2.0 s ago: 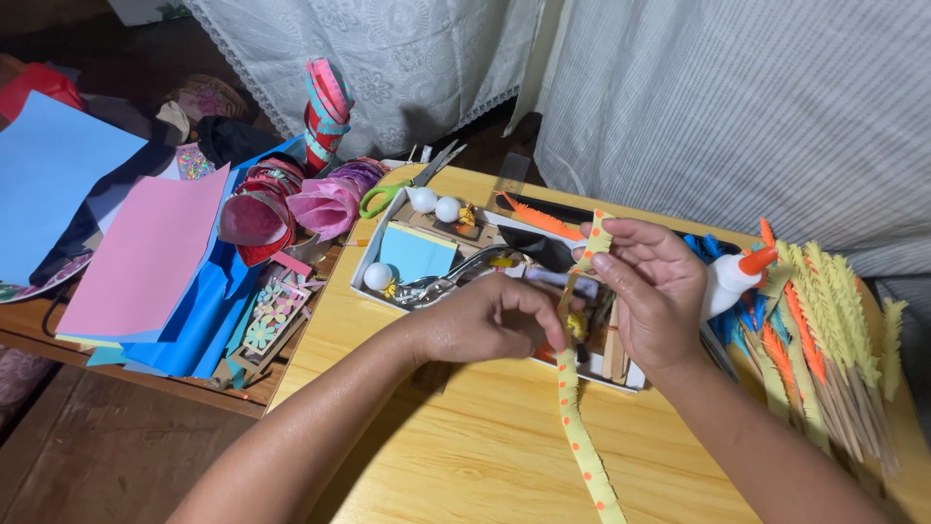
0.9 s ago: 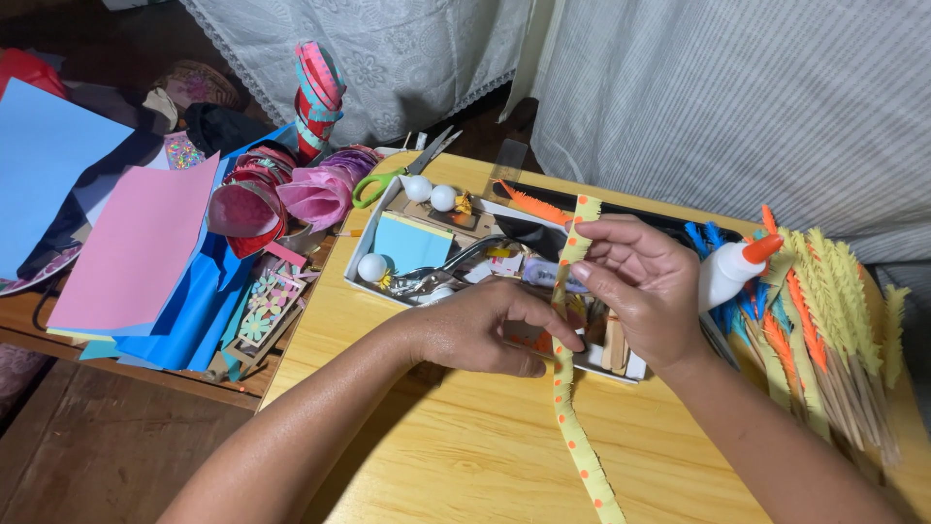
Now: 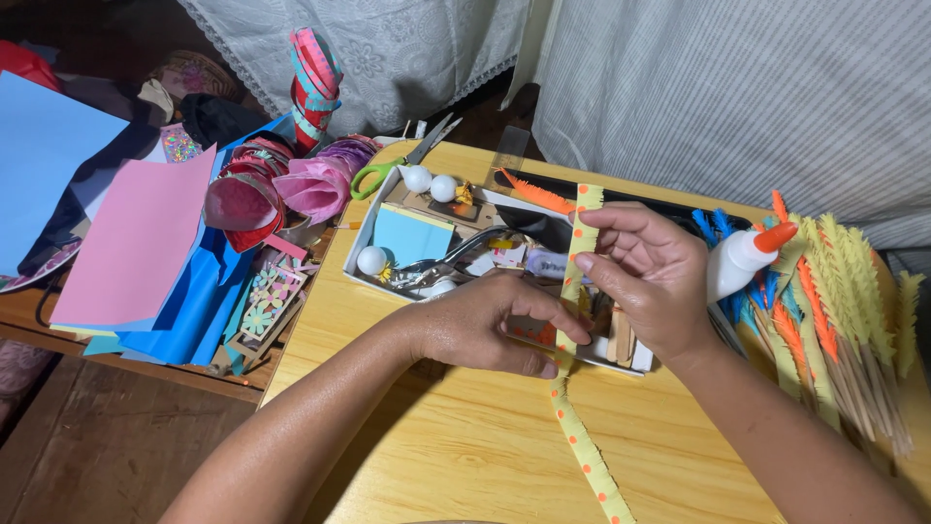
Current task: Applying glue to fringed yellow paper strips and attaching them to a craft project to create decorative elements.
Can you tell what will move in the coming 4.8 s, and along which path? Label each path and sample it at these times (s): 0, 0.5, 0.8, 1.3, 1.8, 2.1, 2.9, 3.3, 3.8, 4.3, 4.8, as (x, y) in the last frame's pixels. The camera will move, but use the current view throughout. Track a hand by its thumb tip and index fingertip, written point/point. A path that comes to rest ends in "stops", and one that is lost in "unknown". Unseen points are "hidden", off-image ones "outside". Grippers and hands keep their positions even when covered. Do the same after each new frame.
yellow fringed paper strip with orange dots: (564, 352) (562, 349) (563, 350) (562, 350) (567, 345) (569, 344) (570, 336) (573, 335) (573, 334) (570, 326) (570, 326)
left hand: (558, 375)/(590, 340) (560, 377)/(591, 342) (560, 374)/(591, 342) (560, 374)/(594, 339) (551, 364)/(588, 327) (547, 364)/(582, 325) (549, 357)/(584, 316) (555, 366)/(589, 323) (553, 368)/(587, 326) (555, 359)/(589, 309) (553, 360)/(586, 311)
right hand: (577, 261)/(586, 219) (577, 269)/(584, 205) (565, 278)/(577, 201) (564, 275)/(575, 204) (598, 243)/(571, 196) (620, 220)/(590, 215) (570, 271)/(574, 193) (572, 274)/(583, 193) (579, 265)/(590, 194) (617, 210)/(590, 204) (613, 213)/(609, 234)

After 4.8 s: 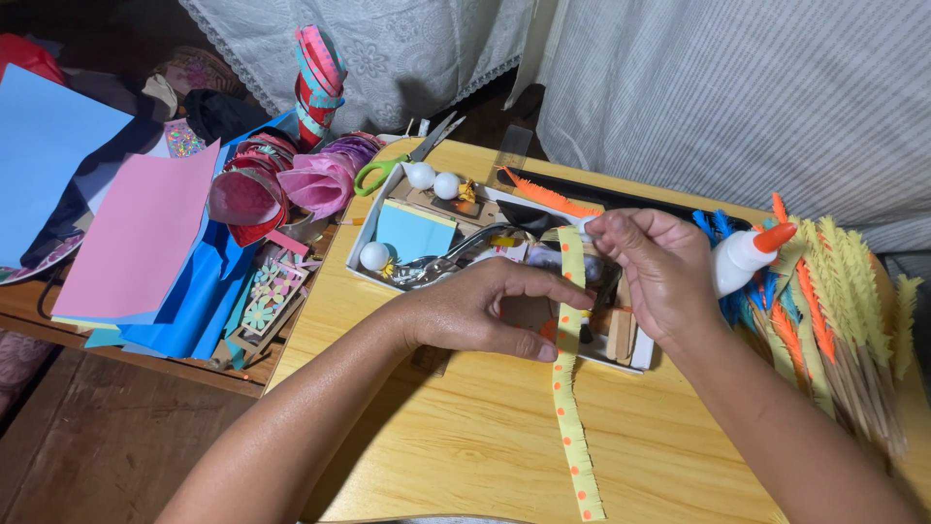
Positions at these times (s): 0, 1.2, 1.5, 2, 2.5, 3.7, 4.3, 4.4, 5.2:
yellow fringed paper strip with orange dots: (569, 323) (565, 308) (576, 278) (585, 279) (586, 279) (579, 274) (574, 270) (575, 259) (582, 245)
left hand: (552, 356)/(586, 308) (554, 342)/(588, 294) (555, 356)/(596, 308) (558, 369)/(595, 324) (563, 375)/(598, 325) (562, 370)/(591, 318) stops
right hand: (614, 212)/(609, 233) (579, 262)/(599, 183) (594, 240)/(608, 228) (585, 250)/(602, 231) (587, 250)/(608, 235) (578, 263)/(588, 219) (581, 261)/(584, 211) (577, 269)/(585, 208) (576, 251)/(585, 231)

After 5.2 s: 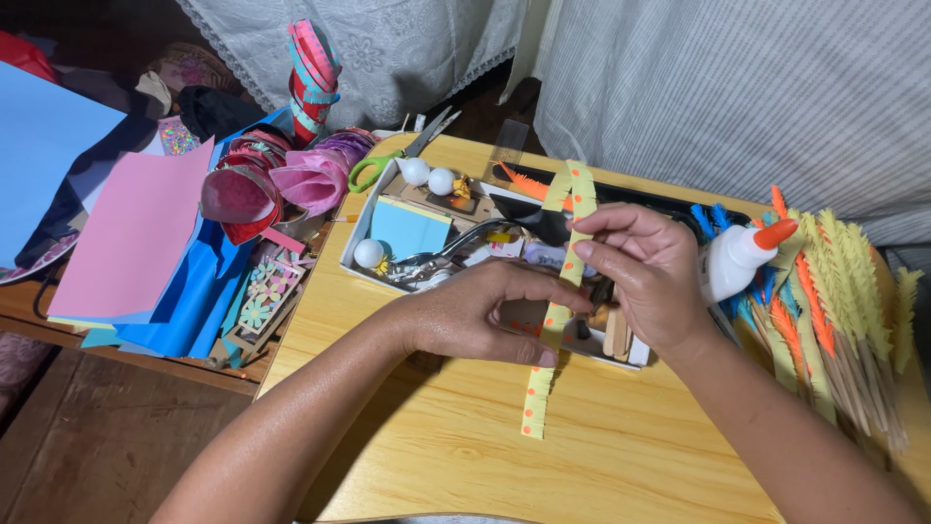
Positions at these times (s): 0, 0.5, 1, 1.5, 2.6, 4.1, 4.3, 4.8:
yellow fringed paper strip with orange dots: (577, 240) (577, 228) (586, 230) (568, 236) (560, 239) (556, 218) (577, 204) (618, 193)
left hand: (556, 365)/(591, 313) (556, 362)/(592, 312) (556, 362)/(587, 318) (538, 262)/(539, 206) (536, 269)/(536, 206) (537, 255)/(528, 198) (534, 238)/(538, 209) (552, 249)/(566, 245)
right hand: (573, 246)/(581, 226) (568, 257)/(575, 211) (577, 244)/(583, 217) (560, 260)/(564, 236) (550, 266)/(595, 190) (547, 276)/(578, 216) (573, 254)/(607, 198) (614, 213)/(625, 198)

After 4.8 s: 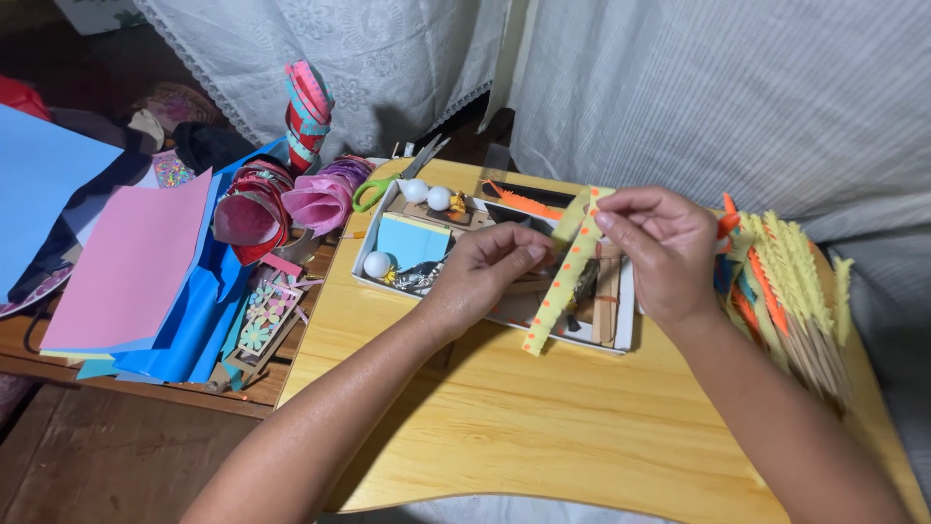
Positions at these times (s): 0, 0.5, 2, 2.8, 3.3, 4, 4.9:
yellow fringed paper strip with orange dots: (596, 199) (634, 262) (661, 284) (659, 274) (649, 280) (635, 277) (635, 272)
left hand: (545, 249)/(556, 246) (579, 292)/(600, 283) (609, 407)/(619, 384) (602, 387)/(612, 375) (599, 373)/(617, 355) (604, 364)/(605, 354) (599, 367)/(595, 363)
right hand: (594, 216)/(603, 204) (630, 284)/(641, 261) (636, 329)/(651, 307) (624, 335)/(650, 292) (628, 333)/(646, 280) (610, 333)/(625, 299) (619, 328)/(628, 305)

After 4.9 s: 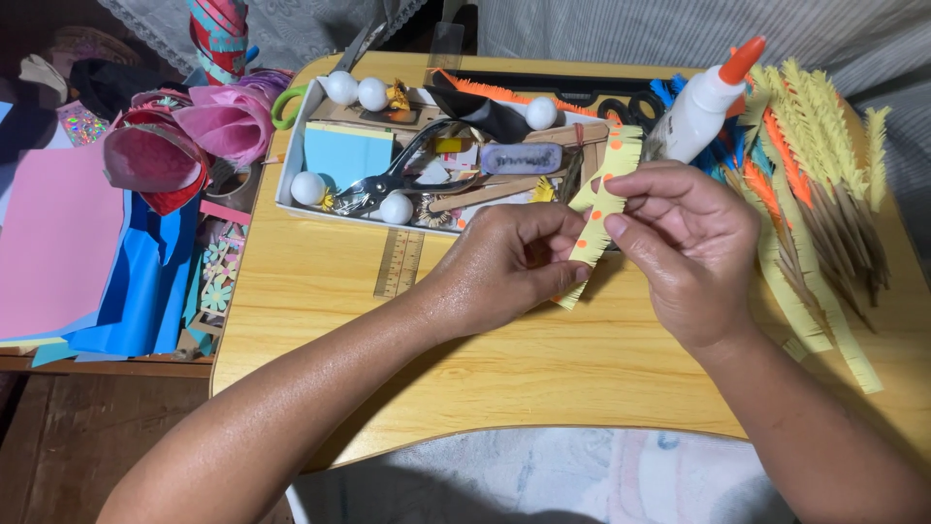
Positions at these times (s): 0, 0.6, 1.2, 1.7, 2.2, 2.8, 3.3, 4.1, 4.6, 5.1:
yellow fringed paper strip with orange dots: (624, 140) (637, 131) (637, 123) (641, 117) (637, 105) (639, 105) (632, 104) (620, 109) (619, 111) (620, 123)
left hand: (587, 270)/(582, 265) (593, 280)/(595, 264) (594, 280)/(562, 272) (590, 273)/(591, 262) (588, 258)/(592, 254) (583, 252)/(605, 235) (587, 239)/(577, 253) (574, 229)/(570, 243) (569, 223)/(560, 239) (561, 216)/(569, 225)
right hand: (609, 218)/(618, 187) (620, 211)/(632, 169) (597, 226)/(628, 163) (607, 212)/(633, 155) (594, 230)/(644, 115) (614, 222)/(655, 108) (600, 225)/(646, 115) (586, 229)/(625, 124) (648, 187)/(642, 187) (577, 248)/(581, 245)

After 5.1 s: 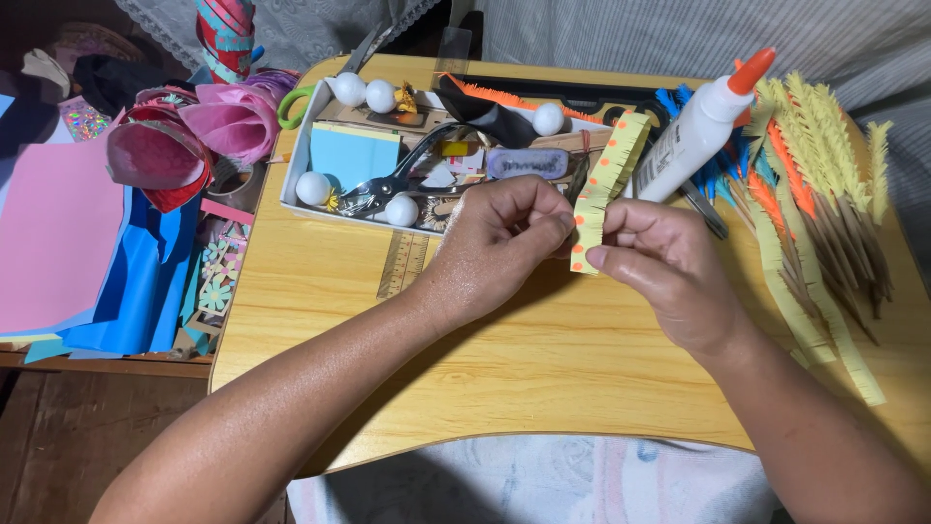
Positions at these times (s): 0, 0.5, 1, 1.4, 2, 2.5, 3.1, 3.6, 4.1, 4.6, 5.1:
yellow fringed paper strip with orange dots: (628, 128) (633, 124) (636, 124) (638, 120) (636, 125) (618, 148) (599, 192) (685, 226) (729, 361) (700, 358) (716, 327)
left hand: (567, 220)/(575, 229) (576, 242)/(576, 241) (576, 247)/(575, 245) (575, 249)/(579, 245) (564, 192)/(571, 202) (527, 134)/(587, 164) (464, 120)/(562, 184) (515, 245)/(576, 247) (681, 320)/(683, 344) (691, 267)/(679, 314) (718, 229)/(698, 283)
right hand: (582, 253)/(587, 249) (586, 233)/(595, 233) (593, 226)/(604, 227) (592, 223)/(600, 221) (593, 228)/(598, 223) (538, 298)/(549, 295) (704, 169)/(677, 216) outside/(827, 42) outside (777, 322)/(779, 316) (909, 292)/(706, 300)

